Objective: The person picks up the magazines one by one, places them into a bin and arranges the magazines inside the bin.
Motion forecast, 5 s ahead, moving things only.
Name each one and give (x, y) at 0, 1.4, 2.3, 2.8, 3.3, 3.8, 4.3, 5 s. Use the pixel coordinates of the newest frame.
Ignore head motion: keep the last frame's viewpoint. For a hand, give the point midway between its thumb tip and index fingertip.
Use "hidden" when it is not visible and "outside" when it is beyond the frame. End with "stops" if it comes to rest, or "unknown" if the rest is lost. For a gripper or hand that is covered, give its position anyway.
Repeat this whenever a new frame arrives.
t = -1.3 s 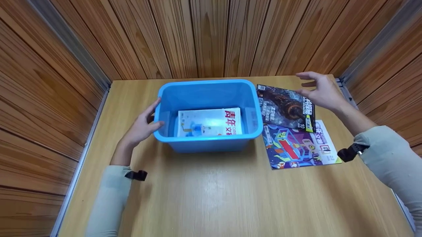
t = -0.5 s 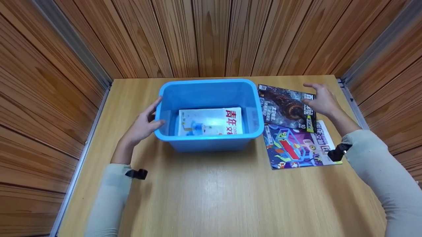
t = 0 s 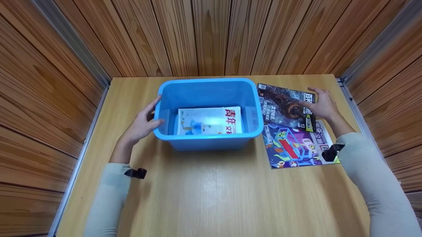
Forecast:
right hand: (308, 94) (308, 107) (309, 108) (304, 107) (304, 103) (305, 101) (306, 98) (308, 95)

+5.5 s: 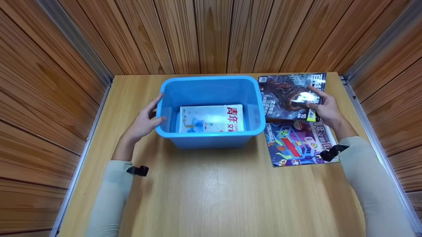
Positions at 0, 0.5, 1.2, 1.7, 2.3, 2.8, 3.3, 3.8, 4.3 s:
left hand: (167, 105) (167, 105) (169, 117) (170, 126) (176, 152) unknown

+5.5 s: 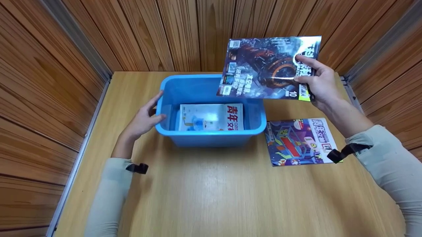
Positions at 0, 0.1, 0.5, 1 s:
left hand: (167, 103) (169, 99) (179, 84) (192, 70)

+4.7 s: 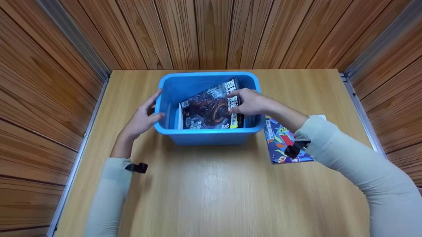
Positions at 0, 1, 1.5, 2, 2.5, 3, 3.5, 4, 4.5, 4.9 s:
purple cartoon cover magazine: (291, 140) (291, 140) (291, 140) (291, 140) (291, 140) (291, 140) (291, 140) (291, 140) (301, 140) (301, 139)
right hand: (231, 103) (244, 100) (268, 90) (289, 101) (313, 106) (325, 107) (323, 121) (320, 127) stops

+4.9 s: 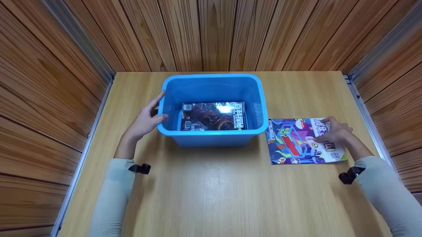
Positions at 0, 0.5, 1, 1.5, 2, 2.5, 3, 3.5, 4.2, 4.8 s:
purple cartoon cover magazine: (305, 141) (297, 140) (295, 138) (296, 136) (297, 134) (299, 131) (304, 124) (310, 116) (318, 99) (316, 99)
left hand: (169, 102) (170, 102) (170, 102) (170, 102) (169, 102) (170, 102) (170, 102) (169, 102) (170, 102) (177, 123)
right hand: (322, 130) (316, 128) (318, 125) (316, 124) (316, 121) (320, 118) (327, 113) (337, 106) (349, 90) (349, 90)

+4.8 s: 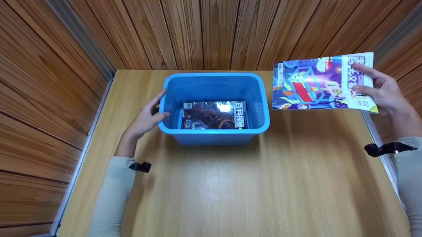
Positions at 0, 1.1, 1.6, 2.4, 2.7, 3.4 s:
left hand: (171, 100) (200, 118) (211, 110) (233, 95) (242, 88) (264, 78)

